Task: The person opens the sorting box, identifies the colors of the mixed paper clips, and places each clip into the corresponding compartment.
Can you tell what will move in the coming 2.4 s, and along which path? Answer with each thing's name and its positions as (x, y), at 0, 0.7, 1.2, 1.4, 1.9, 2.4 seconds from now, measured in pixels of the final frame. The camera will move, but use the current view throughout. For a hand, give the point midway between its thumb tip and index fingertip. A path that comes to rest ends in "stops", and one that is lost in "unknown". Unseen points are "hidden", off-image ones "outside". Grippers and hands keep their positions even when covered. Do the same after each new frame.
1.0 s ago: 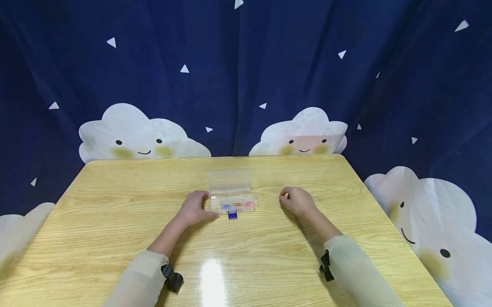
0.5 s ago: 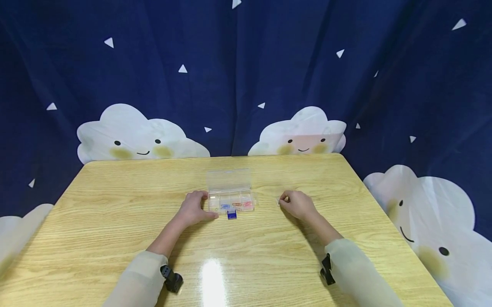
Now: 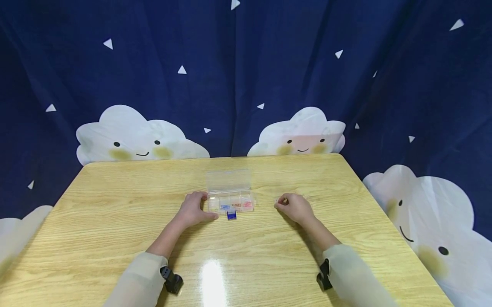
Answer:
small pale paper clip: (275, 207) (277, 205) (269, 200) (265, 199) (257, 196) hidden
right hand: (278, 205) (279, 204) (271, 198) (266, 195) (259, 194) unknown

